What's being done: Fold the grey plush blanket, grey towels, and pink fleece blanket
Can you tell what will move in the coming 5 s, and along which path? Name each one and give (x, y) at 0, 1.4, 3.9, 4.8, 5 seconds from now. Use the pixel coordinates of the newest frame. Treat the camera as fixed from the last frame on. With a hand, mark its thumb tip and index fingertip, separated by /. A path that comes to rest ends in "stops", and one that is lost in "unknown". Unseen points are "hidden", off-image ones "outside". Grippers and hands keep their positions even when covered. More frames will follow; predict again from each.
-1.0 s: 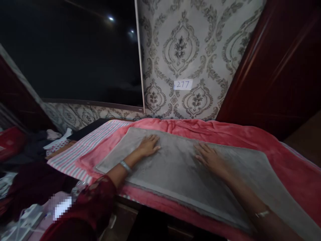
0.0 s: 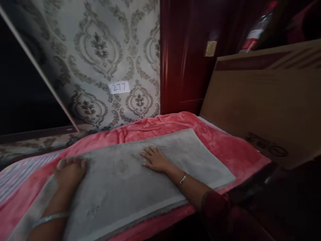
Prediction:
grey towel: (133, 181) (139, 174) (151, 171) (150, 174) (151, 174)
right hand: (142, 165)/(140, 154) (189, 130)/(189, 130) (191, 176)/(185, 166) (185, 203)/(173, 200) (188, 202)/(175, 200)

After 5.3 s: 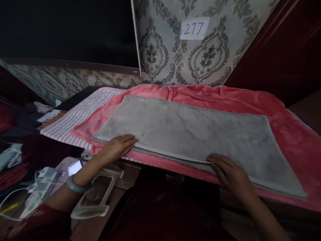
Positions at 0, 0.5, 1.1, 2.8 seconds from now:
grey towel: (188, 134) (186, 134) (187, 133) (180, 128)
left hand: (131, 146)/(138, 141) (127, 145)/(136, 142) (110, 142)/(118, 137) (116, 124)/(121, 116)
right hand: (214, 165)/(206, 159) (214, 168)/(204, 160) (237, 179)/(231, 165) (269, 169)/(268, 155)

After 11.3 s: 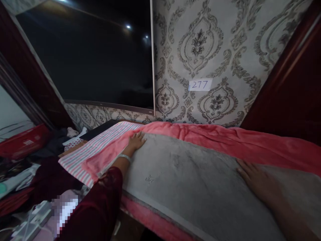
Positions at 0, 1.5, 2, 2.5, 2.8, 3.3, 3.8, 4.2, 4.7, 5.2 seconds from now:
grey towel: (198, 181) (182, 173) (183, 175) (196, 178) (203, 185) (203, 185) (203, 185) (203, 185) (202, 189) (201, 190)
right hand: (237, 170)/(235, 161) (306, 168)/(313, 171) (314, 169)/(315, 170) (315, 171)/(319, 168) (246, 173)/(246, 161) (235, 181)/(235, 168) (227, 197)/(222, 179) (204, 223)/(195, 198) (206, 236)/(196, 224) (199, 224)/(195, 224)

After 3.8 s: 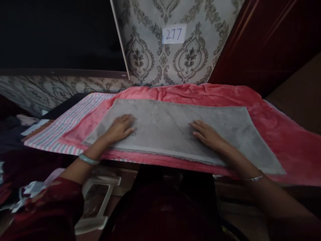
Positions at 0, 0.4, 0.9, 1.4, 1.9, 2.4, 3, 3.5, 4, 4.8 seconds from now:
grey towel: (176, 129) (176, 129) (174, 130) (173, 131) (173, 130) (168, 129) (169, 130) (169, 130) (173, 132) hidden
left hand: (134, 130)/(135, 120) (145, 153)/(150, 143) (138, 150)/(145, 147) (131, 144)/(134, 142) (111, 140)/(108, 132) (90, 138)/(87, 140) (89, 137)/(86, 143) (88, 140)/(85, 144) (93, 133)/(93, 133) unknown
right hand: (192, 133)/(189, 124) (176, 151)/(170, 140) (176, 155)/(171, 151) (171, 148)/(169, 150) (148, 157)/(141, 146) (148, 158)/(140, 146) (148, 157)/(140, 146) (148, 158)/(140, 146) (145, 157)/(139, 146) (113, 154)/(107, 143)

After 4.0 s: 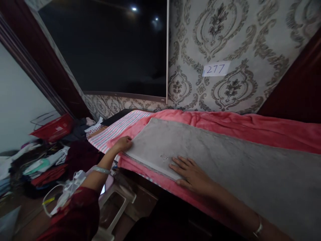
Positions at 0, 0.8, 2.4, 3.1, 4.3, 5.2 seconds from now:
grey towel: (211, 164) hidden (205, 151) (216, 153) (226, 153) (224, 155)
right hand: (174, 181)/(168, 166) (145, 167)/(141, 155) (288, 194)/(279, 179) outside outside outside

